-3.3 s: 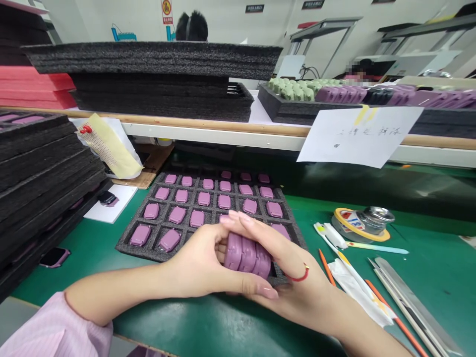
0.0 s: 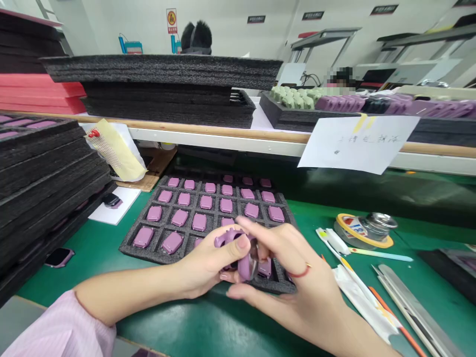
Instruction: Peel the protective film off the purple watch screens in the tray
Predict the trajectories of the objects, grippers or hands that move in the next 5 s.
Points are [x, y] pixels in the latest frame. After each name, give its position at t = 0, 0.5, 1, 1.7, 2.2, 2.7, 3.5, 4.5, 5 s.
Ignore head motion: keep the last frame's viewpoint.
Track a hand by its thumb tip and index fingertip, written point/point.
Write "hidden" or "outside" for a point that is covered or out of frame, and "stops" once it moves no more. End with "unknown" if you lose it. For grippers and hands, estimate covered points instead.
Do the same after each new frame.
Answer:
purple smartwatch: [247, 258] [260, 229] [252, 241] [252, 241] [252, 241] [252, 241] [252, 241] hidden hidden
purple smartwatch: [232, 246] [225, 229] [235, 235] [245, 256] [244, 255] [245, 255] [256, 229] hidden hidden
purple smartwatch: [221, 245] [214, 230] [219, 241] [223, 262] [222, 260] [224, 262] [216, 220] [249, 254] [249, 254]
clear protective film: hidden hidden [236, 235] [299, 205] [260, 253] [247, 254] hidden hidden hidden
clear protective film: hidden hidden hidden hidden hidden hidden hidden [285, 239] [301, 218]
left hand: [253, 231]/[252, 250] [238, 213]/[230, 222] [238, 205]/[249, 231] [247, 216]/[272, 253] [250, 216]/[266, 253] [246, 218]/[256, 260] [245, 207]/[233, 215] [248, 216]/[276, 249] [245, 214]/[284, 248]
right hand: [238, 272]/[242, 227] [251, 239]/[254, 216] [249, 240]/[251, 223] [319, 214]/[325, 212] [297, 275]/[273, 262] [237, 282]/[238, 237] [252, 237]/[251, 222] [293, 229]/[301, 245] [304, 237]/[313, 234]

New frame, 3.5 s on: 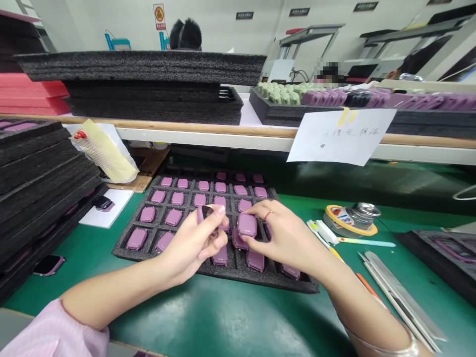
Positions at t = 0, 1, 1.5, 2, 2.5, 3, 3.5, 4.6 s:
purple smartwatch: [207, 218] [238, 250] [238, 250] [239, 252] [240, 252] [243, 233] [239, 222] [174, 162]
clear protective film: hidden [272, 233] [286, 212] [241, 248] hidden hidden hidden hidden
left hand: [234, 204]/[224, 213] [236, 213]/[264, 244] [233, 211]/[272, 242] [235, 212]/[269, 245] [235, 214]/[237, 240] [222, 202]/[215, 216] [213, 259]/[211, 264] [205, 270]/[210, 270]
right hand: [245, 233]/[243, 218] [279, 223]/[287, 239] [291, 231]/[296, 227] [268, 283]/[239, 273] [232, 264]/[236, 230] [243, 241]/[237, 219] [235, 229]/[228, 214] [166, 169]/[168, 163]

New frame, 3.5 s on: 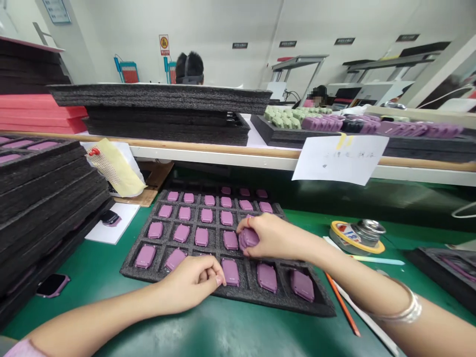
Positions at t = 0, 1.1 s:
purple smartwatch: [249, 238] [180, 176]
left hand: [226, 278]/[224, 284] [217, 290]/[223, 290]
right hand: [245, 245]/[237, 230] [173, 183]/[174, 176]

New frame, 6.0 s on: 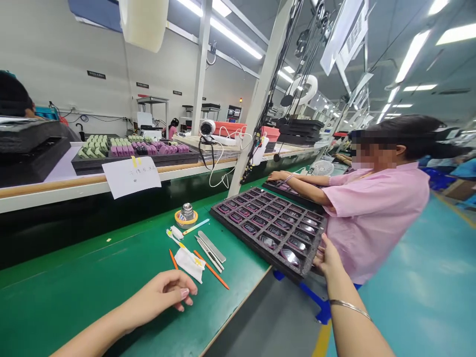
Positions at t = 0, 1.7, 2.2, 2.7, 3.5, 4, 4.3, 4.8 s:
black foam tray of face-up purple watches: [269, 224] hidden hidden hidden [72, 333] stops
orange plastic stick: [173, 260] [173, 260] [173, 260] [179, 266] [126, 256] [131, 249] [145, 242] [152, 242]

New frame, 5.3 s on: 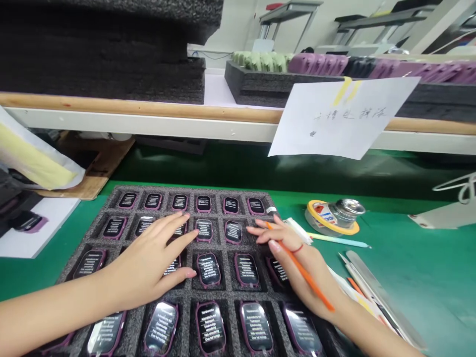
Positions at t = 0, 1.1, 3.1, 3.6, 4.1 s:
orange plastic stick: [299, 266] [320, 284] [354, 304] [426, 348] [354, 313]
white cloth: [356, 296] [356, 296] [351, 301] [398, 319] [412, 328]
left hand: [190, 268]/[198, 233] [230, 275]/[233, 230] unknown
right hand: [268, 241]/[260, 242] [287, 254]/[288, 262] [348, 288]/[377, 306] [418, 317]/[457, 350] [344, 288]/[365, 308]

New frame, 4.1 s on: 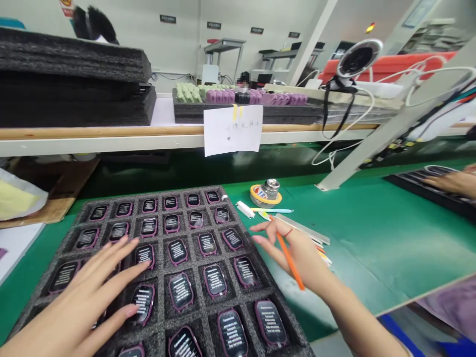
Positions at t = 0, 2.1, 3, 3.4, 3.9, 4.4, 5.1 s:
black foam tray of face-up purple watches: [160, 268] [154, 255] [156, 252] [160, 253] [160, 253] [160, 253] [158, 248]
orange plastic stick: [290, 260] [268, 294] [282, 291] [276, 291] [275, 288] [274, 287] [275, 291]
right hand: [261, 233]/[273, 242] [246, 282]/[242, 282] [256, 271]/[261, 278] [252, 274]/[257, 282] [252, 275]/[257, 282] [253, 275]/[258, 283] [251, 272]/[259, 277]

